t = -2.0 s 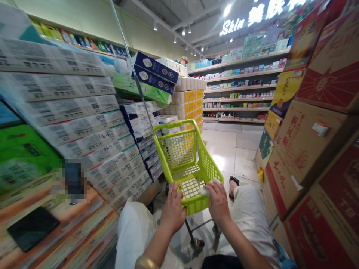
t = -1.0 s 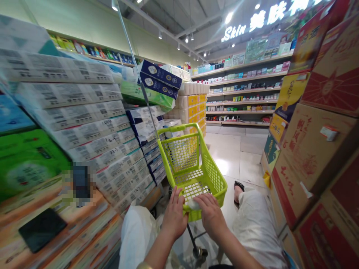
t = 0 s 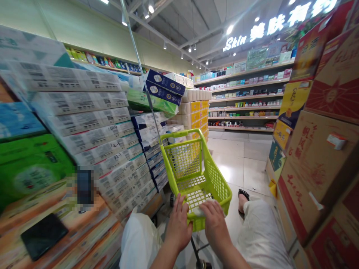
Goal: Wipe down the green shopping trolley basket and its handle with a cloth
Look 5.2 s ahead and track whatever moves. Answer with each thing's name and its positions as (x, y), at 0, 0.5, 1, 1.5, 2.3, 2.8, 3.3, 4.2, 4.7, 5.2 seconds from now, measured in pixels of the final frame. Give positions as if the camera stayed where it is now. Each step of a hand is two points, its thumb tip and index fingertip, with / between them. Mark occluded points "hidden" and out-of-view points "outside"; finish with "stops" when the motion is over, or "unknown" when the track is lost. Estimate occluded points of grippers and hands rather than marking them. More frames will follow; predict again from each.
white cloth: (201, 209) (217, 202) (210, 203) (194, 208) (211, 202) (202, 205) (194, 211) (216, 201) (207, 205) (192, 213)
right hand: (208, 215)/(198, 207) (225, 209)/(214, 200) (218, 210)/(206, 200) (206, 211)/(194, 205) (217, 205)/(207, 200) (210, 208)/(201, 204) (205, 214)/(194, 210) (223, 204)/(213, 200) (215, 208)/(205, 204) (202, 216)/(192, 210)

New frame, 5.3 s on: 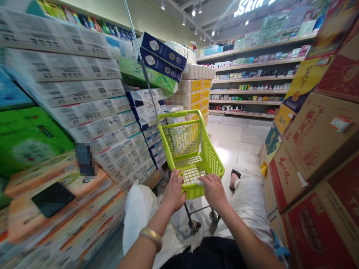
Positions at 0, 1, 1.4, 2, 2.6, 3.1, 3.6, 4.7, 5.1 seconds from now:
green shopping trolley: (190, 155) (190, 156) (189, 157) (189, 159) (190, 161) (193, 162) (192, 161) (190, 161) (189, 161)
white cloth: (200, 182) (198, 181) (202, 181) (191, 188) (193, 183) (185, 200) (188, 195) (196, 178) (196, 177)
left hand: (183, 192)/(185, 183) (181, 193)/(184, 185) (178, 193)/(181, 186) (164, 190)/(169, 178) (179, 203)/(184, 189) (180, 206)/(183, 202) stops
right hand: (207, 184)/(198, 180) (201, 185)/(194, 183) (207, 185)/(198, 182) (201, 192)/(191, 186) (200, 184)/(191, 182) (193, 197)/(185, 200) (195, 196)/(188, 198) (193, 185)/(192, 190) (196, 176)/(194, 182)

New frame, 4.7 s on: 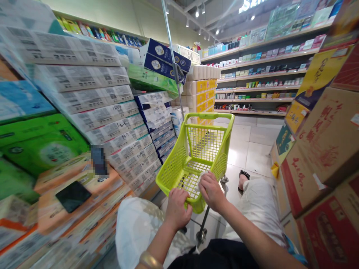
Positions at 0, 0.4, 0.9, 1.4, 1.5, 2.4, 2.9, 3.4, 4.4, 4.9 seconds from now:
white cloth: (203, 179) (203, 177) (194, 198) (203, 182) (201, 182) (196, 198) (200, 185) (202, 182) (194, 196) (197, 198)
right hand: (200, 185)/(199, 190) (203, 177)/(201, 182) (203, 205)/(192, 200) (208, 178)/(203, 174) (207, 177)/(202, 173) (196, 198)/(193, 196) (204, 187)/(196, 179) (208, 178)/(195, 180) (199, 200)/(190, 199) (199, 202)/(194, 199)

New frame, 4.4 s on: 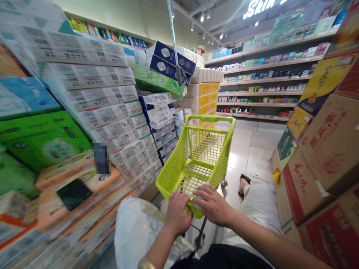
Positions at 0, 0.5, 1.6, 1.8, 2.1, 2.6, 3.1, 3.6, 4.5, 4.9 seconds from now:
green shopping trolley: (197, 164) (197, 165) (197, 165) (197, 165) (197, 165) (196, 167) (203, 169) (210, 168) stops
white cloth: (196, 198) (199, 201) (203, 189) (204, 190) (199, 198) (208, 177) (195, 196) (198, 192) (218, 173) (210, 179)
left hand: (189, 210)/(190, 208) (188, 211)/(190, 208) (188, 210)/(190, 208) (188, 210)/(190, 208) (188, 210)/(190, 208) (181, 210)/(182, 212) (174, 202)/(174, 211) (193, 206)/(194, 184) (191, 200)/(194, 194) (189, 200)/(191, 194)
right hand: (201, 202)/(192, 201) (201, 205)/(195, 201) (205, 195)/(196, 195) (207, 189)/(199, 189) (204, 197)/(194, 197) (213, 177)/(203, 175) (200, 196)/(190, 195) (203, 192)/(194, 188) (220, 177)/(212, 172) (214, 181)/(205, 176)

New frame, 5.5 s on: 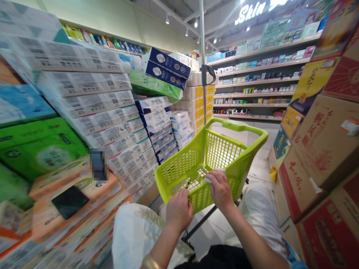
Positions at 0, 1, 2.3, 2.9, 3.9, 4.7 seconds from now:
white cloth: (208, 179) (194, 189) (205, 182) (205, 182) (194, 191) (207, 182)
right hand: (211, 182)/(203, 177) (201, 191)/(192, 187) (208, 185)/(200, 182) (207, 184)/(199, 183) (199, 192)/(190, 190) (210, 183)/(203, 181)

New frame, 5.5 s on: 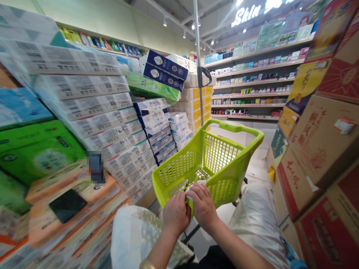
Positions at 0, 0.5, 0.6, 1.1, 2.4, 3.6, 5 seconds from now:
white cloth: (192, 193) (201, 187) (193, 192) (199, 188) (204, 176) (203, 178) (212, 173)
left hand: (185, 205)/(186, 199) (185, 205)/(187, 200) (185, 206)/(186, 200) (184, 205)/(186, 199) (192, 194)/(192, 180) (190, 197)/(191, 183) (189, 197)/(189, 184)
right hand: (196, 196)/(187, 191) (204, 190)/(195, 187) (197, 195)/(188, 192) (202, 189)/(194, 187) (208, 176)/(201, 175) (209, 178)/(200, 176) (216, 173)/(208, 172)

